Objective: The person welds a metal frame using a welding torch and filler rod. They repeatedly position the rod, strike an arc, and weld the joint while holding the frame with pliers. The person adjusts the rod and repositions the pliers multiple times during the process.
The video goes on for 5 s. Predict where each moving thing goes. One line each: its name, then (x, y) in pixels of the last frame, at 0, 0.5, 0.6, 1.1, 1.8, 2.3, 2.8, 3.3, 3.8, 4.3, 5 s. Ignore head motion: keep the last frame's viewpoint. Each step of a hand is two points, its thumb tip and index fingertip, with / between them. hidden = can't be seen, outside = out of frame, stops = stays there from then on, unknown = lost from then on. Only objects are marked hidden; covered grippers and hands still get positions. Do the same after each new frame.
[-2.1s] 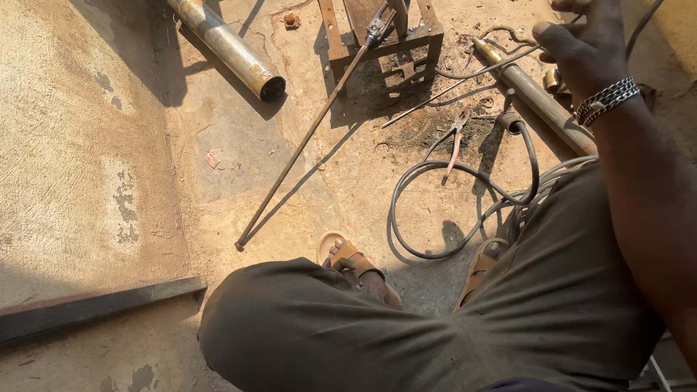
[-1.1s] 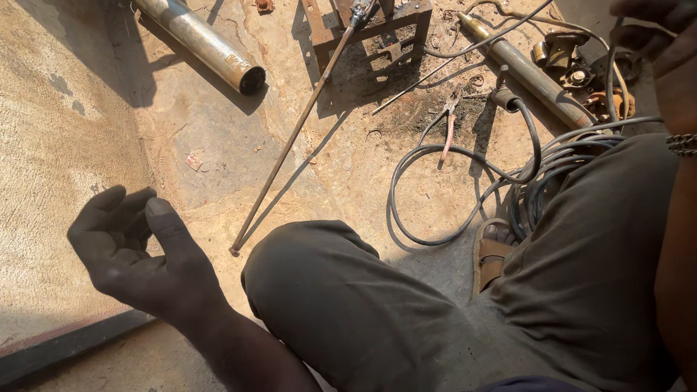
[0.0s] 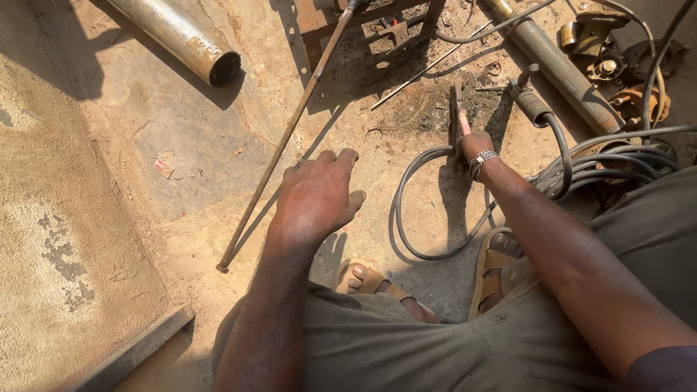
pliers with one pink handle: (460, 113) (436, 108) (437, 104) (432, 111) (382, 77) (386, 77) (399, 49) (396, 26) (386, 45) (446, 86) (402, 91)
left hand: (359, 198)/(349, 157) (362, 196)/(351, 153) (359, 197)/(349, 154) (365, 200)/(353, 154) (363, 186)/(353, 146) (360, 187)/(350, 149) (353, 185)/(345, 150) (343, 178)/(341, 151) (344, 173)/(344, 152) (343, 174)/(344, 149) (355, 188)/(344, 153)
right hand: (460, 138)/(455, 139) (435, 139)/(434, 130) (436, 140)/(437, 133) (425, 136)/(420, 137) (388, 100)/(375, 82) (395, 93)/(381, 81) (412, 79)/(411, 62) (411, 37)/(426, 44) (399, 59)/(406, 50) (462, 101)/(459, 96) (431, 86)/(425, 86)

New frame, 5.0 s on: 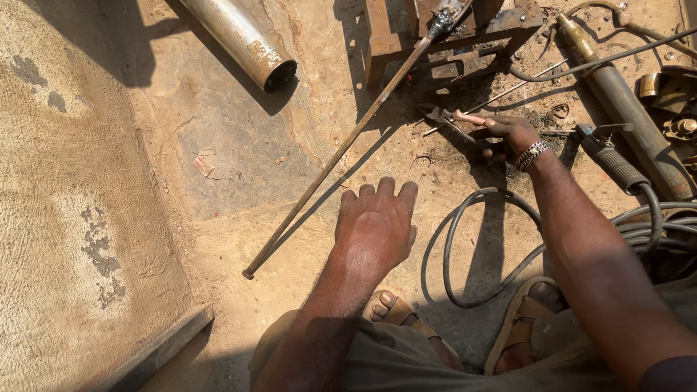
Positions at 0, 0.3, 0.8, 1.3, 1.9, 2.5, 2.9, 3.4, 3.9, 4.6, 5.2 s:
pliers with one pink handle: (458, 121) (450, 126) (431, 121) (437, 128) (421, 148) (431, 160) (440, 148) (455, 131) (464, 126) (441, 130) (467, 125)
left hand: (410, 233)/(402, 193) (412, 233)/(406, 192) (389, 220)/(377, 182) (376, 214)/(350, 170) (393, 207)/(370, 163) (403, 207)/(384, 164) (405, 209)/(383, 163) (394, 207)/(373, 164) (377, 189)/(348, 152) (377, 185)/(344, 149) (383, 184)/(353, 145)
right hand: (490, 120)/(482, 117) (481, 129)/(473, 124) (441, 128)/(445, 119) (441, 150)/(444, 133) (431, 165)/(433, 153) (440, 172)/(443, 158) (448, 162)/(452, 148) (461, 148)/(466, 135) (470, 148)/(475, 133) (446, 154)/(452, 141) (474, 147)/(479, 131)

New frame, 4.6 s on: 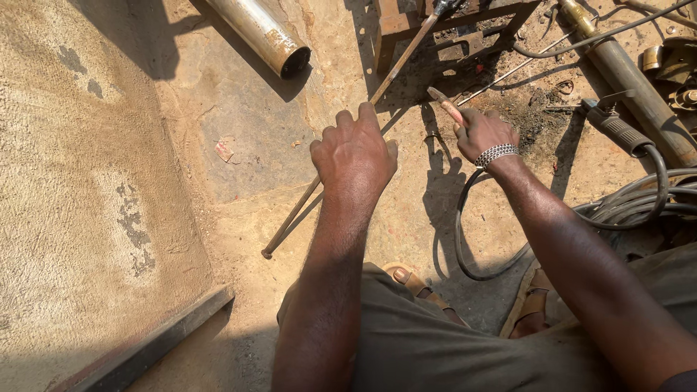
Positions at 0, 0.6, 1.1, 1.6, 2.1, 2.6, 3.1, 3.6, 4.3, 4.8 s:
pliers with one pink handle: (450, 108) (475, 101) (472, 114) (474, 120) (483, 125) (471, 120) (454, 117) (461, 76) (463, 43) (447, 134)
left hand: (391, 147)/(360, 114) (397, 146)/(367, 111) (402, 146)/(374, 111) (402, 153)/(375, 120) (398, 157)/(373, 127) (403, 154)/(377, 124) (409, 150)/(386, 117) (458, 139)/(421, 131) (468, 85)/(456, 93) (420, 117)/(415, 105)
right hand: (455, 129)/(461, 118) (482, 122)/(486, 107) (477, 133)/(485, 126) (480, 149)/(492, 144) (493, 156)/(494, 141) (487, 121)/(487, 95) (465, 126)/(475, 118) (459, 123)/(452, 105) (464, 81)/(456, 75) (450, 143)/(439, 149)

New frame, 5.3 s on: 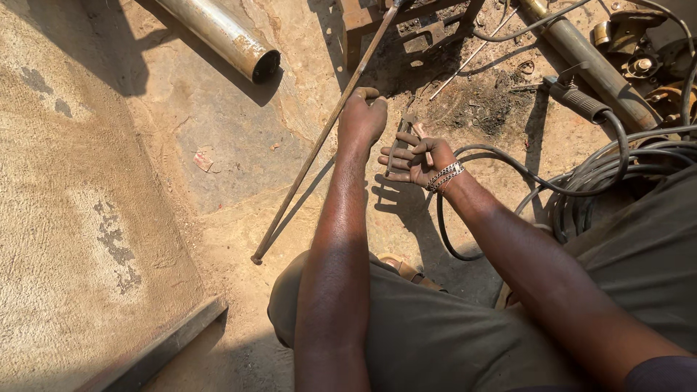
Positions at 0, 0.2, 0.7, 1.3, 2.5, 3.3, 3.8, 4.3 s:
pliers with one pink handle: (408, 137) (404, 134) (407, 128) (395, 82) (436, 47) (376, 138) stops
left hand: (382, 100)/(374, 93) (384, 99)/(374, 90) (386, 120)/(372, 110) (410, 155)/(367, 110) (421, 123)/(397, 57) (370, 173)/(352, 149) (367, 174)/(350, 149) (361, 185)/(348, 152)
right hand: (415, 148)/(396, 135) (411, 146)/(392, 129) (403, 143)/(390, 125) (400, 99)/(380, 106) (532, 21)/outside (580, 26)/outside (576, 59)/(574, 0) (569, 63)/(567, 2)

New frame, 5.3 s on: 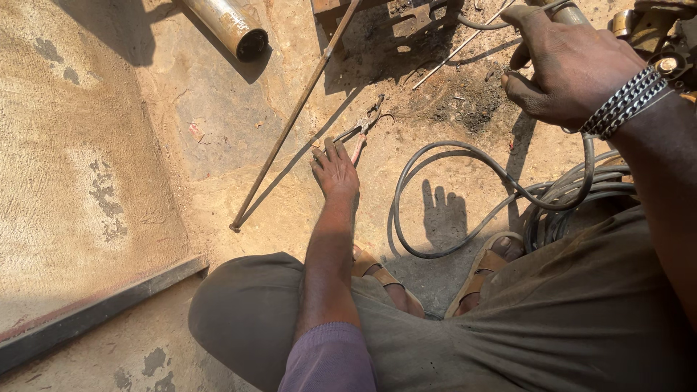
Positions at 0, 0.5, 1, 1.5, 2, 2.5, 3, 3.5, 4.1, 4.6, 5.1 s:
pliers with one pink handle: (358, 131) (359, 130) (360, 130) (363, 127) (362, 133) (326, 40) (335, 30) (341, 19) (339, 13) stops
left hand: (346, 167)/(334, 141) (346, 169)/(335, 141) (344, 172)/(336, 142) (344, 175)/(337, 144) (348, 165)/(341, 135) (304, 100)/(305, 51) (319, 82)/(318, 44) (317, 68)/(325, 28) (309, 63)/(318, 23) (310, 58)/(321, 22) (312, 54)/(325, 20)
right hand: (512, 80)/(521, 11) (501, 95)/(509, 19) (500, 99)/(512, 22) (571, 38)/(605, 7) (568, 27)/outside (569, 46)/outside (590, 77)/(647, 1) (596, 73)/outside (600, 76)/(647, 0) (598, 74)/outside (599, 72)/outside

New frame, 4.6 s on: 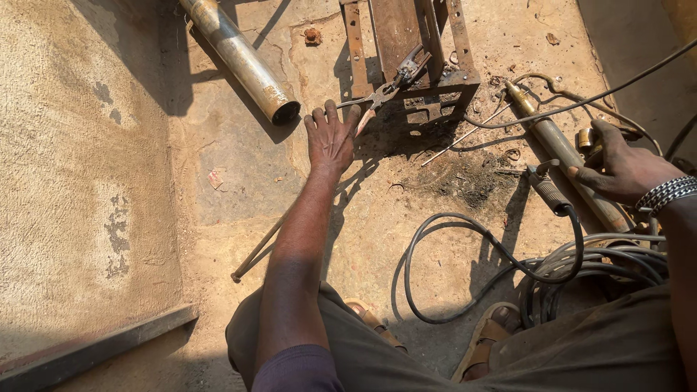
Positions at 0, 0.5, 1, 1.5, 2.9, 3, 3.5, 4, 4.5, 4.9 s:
left hand: (341, 132)/(354, 107) (342, 130)/(357, 105) (339, 129)/(355, 104) (341, 126)/(354, 103) (342, 126)/(350, 109) (342, 128)/(349, 111) (341, 131)/(349, 111) (342, 134)/(348, 117) (349, 151)/(350, 126) (349, 150)/(352, 130)
right hand: (577, 175)/(606, 124) (578, 174)/(604, 121) (575, 171)/(602, 121) (571, 172)/(603, 124) (570, 172)/(598, 121) (570, 172)/(598, 120) (566, 170)/(593, 119) (566, 170)/(591, 117) (556, 166)/(582, 114) (541, 158)/(560, 111)

